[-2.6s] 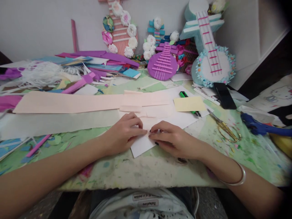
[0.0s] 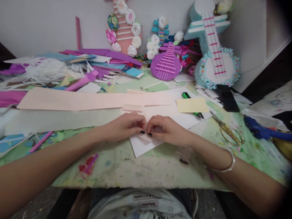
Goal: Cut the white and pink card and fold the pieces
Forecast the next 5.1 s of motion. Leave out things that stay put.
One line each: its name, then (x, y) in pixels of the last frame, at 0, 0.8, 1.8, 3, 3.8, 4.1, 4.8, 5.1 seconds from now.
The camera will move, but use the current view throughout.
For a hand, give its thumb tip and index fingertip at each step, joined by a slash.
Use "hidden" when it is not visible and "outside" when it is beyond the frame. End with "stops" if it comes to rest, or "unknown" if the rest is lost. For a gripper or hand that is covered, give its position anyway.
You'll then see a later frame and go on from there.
small pale pink card piece: (146, 134) (147, 136) (145, 140) (145, 142) (145, 141) (145, 141) stops
left hand: (143, 129)/(144, 132) (143, 134)/(145, 132) (139, 137)/(143, 135) (142, 136)/(142, 142) (143, 137)/(144, 136) (144, 138)/(144, 140) (144, 139)/(142, 143) (144, 138)/(143, 143)
right hand: (152, 133)/(148, 134) (153, 136)/(151, 136) (154, 138)/(151, 137) (151, 141)/(148, 140) (153, 138)/(149, 140) (152, 141)/(150, 144) (149, 141)/(149, 141) (148, 140)/(148, 142)

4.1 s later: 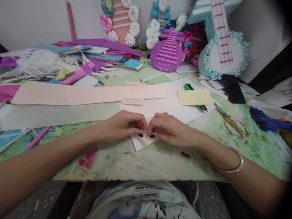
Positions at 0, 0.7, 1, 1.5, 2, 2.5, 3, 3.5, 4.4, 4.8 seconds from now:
small pale pink card piece: (146, 135) (145, 137) (144, 137) (144, 137) (144, 131) (141, 131) stops
left hand: (144, 132)/(144, 133) (145, 133)/(143, 137) (144, 131)/(143, 136) (143, 130)/(141, 132) (138, 143)/(141, 145) (139, 164)/(144, 148) (149, 179)/(147, 144) (149, 182)/(147, 145) stops
right hand: (153, 134)/(150, 137) (150, 134)/(149, 135) (148, 134)/(148, 135) (148, 134)/(145, 138) (149, 134)/(145, 138) (150, 134)/(145, 138) (150, 134)/(145, 131) (151, 133)/(146, 133) (152, 134)/(147, 133) (151, 135)/(142, 138)

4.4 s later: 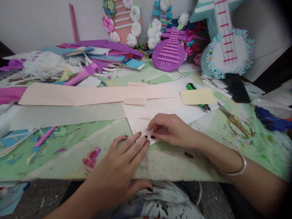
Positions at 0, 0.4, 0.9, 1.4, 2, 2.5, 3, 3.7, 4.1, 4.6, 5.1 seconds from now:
left hand: (153, 185)/(151, 145) (153, 184)/(151, 145) (149, 180)/(146, 141) (147, 186)/(146, 146) (141, 186)/(145, 146) (147, 182)/(149, 144) (145, 184)/(148, 145) (130, 142)/(136, 140) (134, 124)/(138, 126) (133, 125)/(137, 127) (140, 138)/(140, 138)
right hand: (155, 134)/(150, 133) (154, 135)/(145, 138) (155, 135)/(146, 139) (154, 135)/(146, 139) (155, 135)/(146, 139) (155, 140)/(145, 133) (168, 126)/(156, 126) (158, 145)/(152, 132) (158, 143)/(155, 133) (160, 131)/(157, 132) (161, 132)/(156, 134)

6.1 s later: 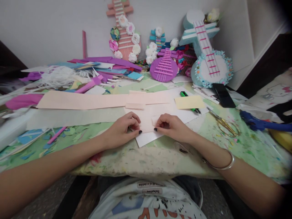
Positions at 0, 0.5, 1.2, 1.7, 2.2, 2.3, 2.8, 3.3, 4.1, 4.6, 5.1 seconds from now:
left hand: (139, 130)/(137, 133) (139, 130)/(137, 133) (138, 130)/(142, 131) (139, 130)/(146, 134) (138, 136)/(145, 136) (138, 137)/(143, 137) (138, 138)/(147, 135) (139, 138)/(146, 137) (135, 137)/(140, 139) (131, 137)/(136, 140) (138, 143)/(146, 138)
right hand: (157, 129)/(158, 130) (158, 129)/(158, 130) (158, 129)/(159, 130) (157, 129)/(149, 133) (159, 131)/(153, 134) (160, 131)/(156, 136) (160, 133)/(152, 134) (159, 134)/(152, 135) (165, 132)/(162, 137) (166, 132)/(164, 139) (163, 128)/(158, 129)

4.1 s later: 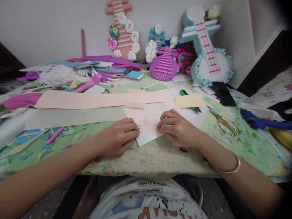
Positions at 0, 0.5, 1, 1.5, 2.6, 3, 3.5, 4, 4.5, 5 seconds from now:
small pale pink card piece: (148, 124) (148, 125) (149, 124) (153, 128) (148, 127) stops
left hand: (134, 136)/(139, 138) (130, 136)/(136, 139) (138, 142)/(146, 138) (141, 141)/(146, 127) (142, 132)/(140, 135) (138, 129)/(139, 131) (139, 131)/(139, 132) (139, 131)/(137, 133) (139, 130)/(139, 130) (139, 130)/(141, 133)
right hand: (165, 131)/(162, 137) (166, 131)/(164, 138) (163, 127)/(158, 128) (169, 124)/(153, 120) (158, 126)/(153, 126) (160, 124)/(157, 126) (159, 129)/(154, 129) (158, 127)/(157, 129) (158, 130)/(158, 130) (158, 130)/(158, 130)

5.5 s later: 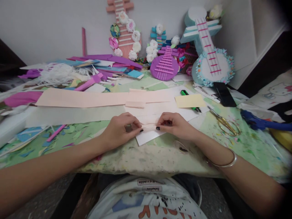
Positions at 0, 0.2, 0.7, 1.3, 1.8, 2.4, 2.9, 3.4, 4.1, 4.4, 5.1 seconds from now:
small pale pink card piece: (149, 127) (149, 127) (148, 126) (149, 127) (149, 125) (148, 126) (149, 126) (150, 126) (148, 121) (151, 106) (151, 113)
left hand: (140, 128)/(140, 129) (142, 128)/(140, 131) (141, 129)/(139, 128) (141, 128)/(144, 130) (139, 128)/(146, 130) (140, 135)/(148, 133) (137, 135)/(144, 137) (133, 136)/(140, 139) (145, 128)/(147, 115) (150, 110)/(147, 107) (149, 114)/(147, 113)
right hand: (158, 127)/(158, 129) (158, 127)/(159, 129) (158, 127)/(158, 128) (158, 127)/(158, 128) (160, 127)/(157, 127) (162, 132)/(150, 132) (164, 131)/(160, 135) (168, 129)/(166, 136) (155, 123)/(156, 122) (156, 110)/(159, 107) (156, 115)/(156, 112)

